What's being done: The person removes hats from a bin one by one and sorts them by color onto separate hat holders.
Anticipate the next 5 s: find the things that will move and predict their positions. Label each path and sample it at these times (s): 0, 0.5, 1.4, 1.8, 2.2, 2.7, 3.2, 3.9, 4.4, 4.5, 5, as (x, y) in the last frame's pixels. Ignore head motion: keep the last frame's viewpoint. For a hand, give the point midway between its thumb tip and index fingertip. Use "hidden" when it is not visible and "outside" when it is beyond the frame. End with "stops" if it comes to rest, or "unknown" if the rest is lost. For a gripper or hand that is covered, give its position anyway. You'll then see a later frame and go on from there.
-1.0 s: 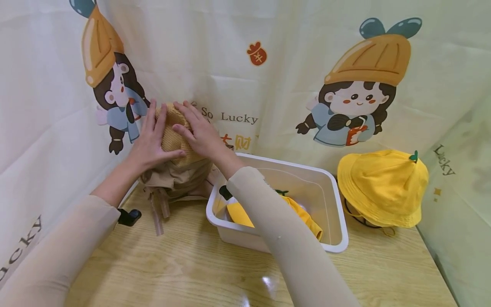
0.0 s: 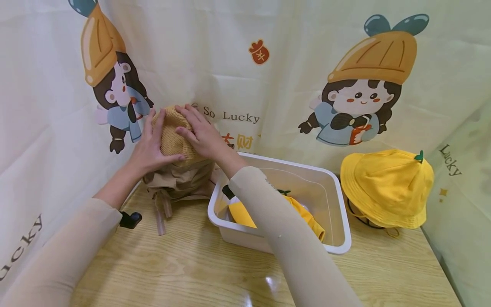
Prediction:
left hand: (172, 134) (169, 138) (164, 141) (163, 141) (162, 145) (161, 140) (162, 144) (167, 138) (167, 142) (169, 138) (182, 133)
right hand: (173, 116) (172, 118) (177, 110) (177, 110) (179, 112) (193, 114) (195, 121) (183, 127) (186, 133) (186, 128) (185, 113)

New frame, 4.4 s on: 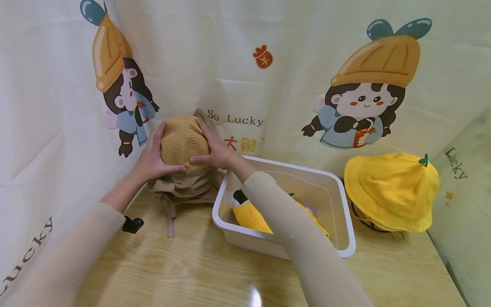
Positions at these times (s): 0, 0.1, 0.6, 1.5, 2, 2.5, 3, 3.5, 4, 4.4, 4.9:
yellow bucket hat with green sprout: (253, 217) (253, 217) (253, 217) (253, 217) (253, 217) (253, 217) (253, 217) (253, 217) (284, 222) stops
left hand: (173, 145) (175, 141) (188, 136) (179, 135) (179, 136) (191, 144) (233, 205) (251, 223) (254, 222) unknown
right hand: (191, 136) (192, 132) (191, 117) (188, 137) (203, 142) (232, 146) (254, 178) (264, 194) (270, 202) (271, 204) (271, 206)

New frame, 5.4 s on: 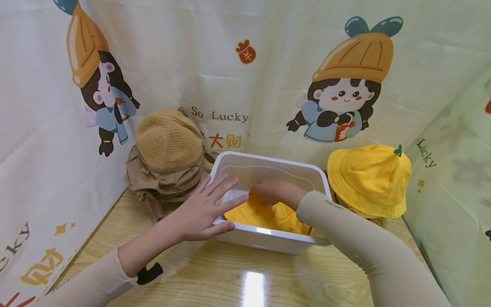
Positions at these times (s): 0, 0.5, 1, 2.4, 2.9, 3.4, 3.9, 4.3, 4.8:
yellow bucket hat with green sprout: (269, 214) (270, 215) (268, 213) (275, 206) (282, 188) (294, 170) (314, 160) (343, 159) (375, 146)
right hand: (255, 201) (256, 203) (256, 197) (274, 185) (286, 169) (305, 147) (329, 129) (353, 123) (391, 106)

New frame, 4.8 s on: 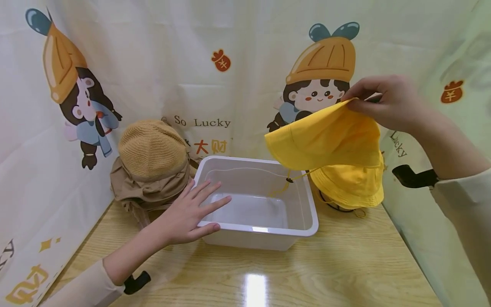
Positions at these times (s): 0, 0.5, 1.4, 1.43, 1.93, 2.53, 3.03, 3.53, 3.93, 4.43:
yellow bucket hat with green sprout: (332, 138) (355, 125) (402, 103) (404, 103) (408, 100) (396, 97) (382, 118) stops
right hand: (348, 103) (376, 87) (440, 51) (444, 49) (449, 47) (434, 49) (414, 80) (406, 82) stops

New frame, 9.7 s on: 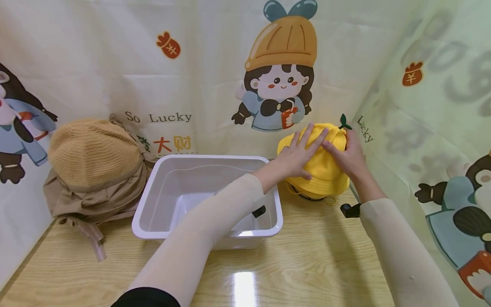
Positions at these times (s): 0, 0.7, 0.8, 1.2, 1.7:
right hand: (332, 133) (331, 140) (330, 142) (339, 141) (335, 146)

